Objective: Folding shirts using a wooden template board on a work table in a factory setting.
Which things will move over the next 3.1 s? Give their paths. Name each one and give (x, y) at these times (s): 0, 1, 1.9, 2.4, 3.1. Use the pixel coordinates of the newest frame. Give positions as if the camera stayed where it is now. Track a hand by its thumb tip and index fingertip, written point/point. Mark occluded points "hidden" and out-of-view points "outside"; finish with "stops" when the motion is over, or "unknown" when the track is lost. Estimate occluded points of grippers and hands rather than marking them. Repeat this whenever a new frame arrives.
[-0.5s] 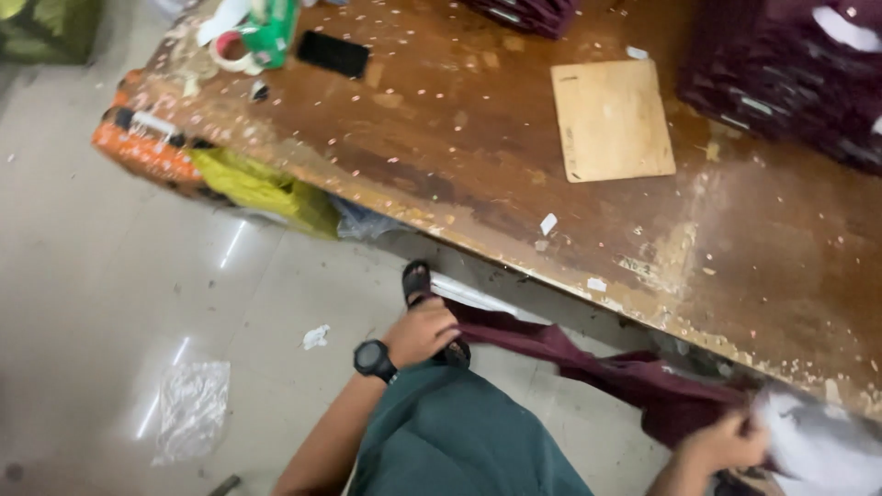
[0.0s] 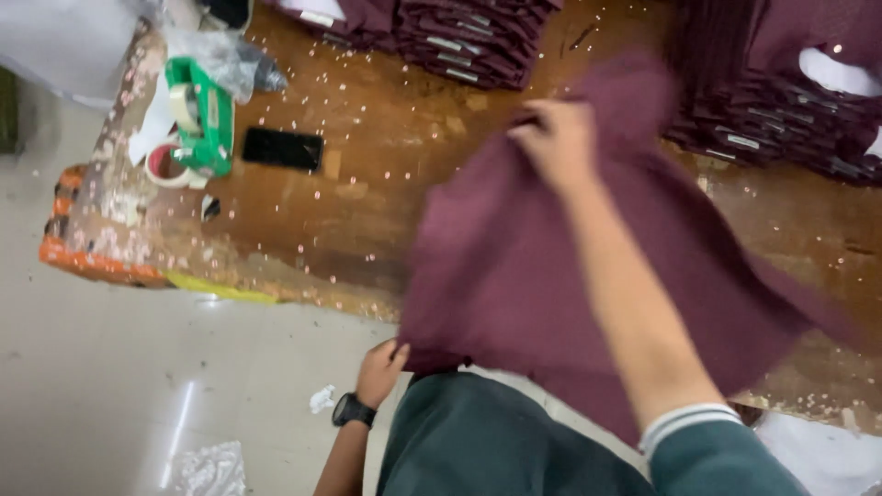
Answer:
maroon shirt: (579, 262) (518, 219) (530, 205) (524, 206) (514, 211)
wooden template board: (583, 144) (583, 144) (583, 144) (583, 144) (557, 138)
left hand: (404, 343)/(404, 348) (489, 209)/(488, 184) (574, 216)/(580, 198) stops
right hand: (525, 140)/(534, 116) (635, 238)/(652, 223) (716, 175)/(722, 179) (673, 154)/(678, 143) (596, 96)/(613, 109)

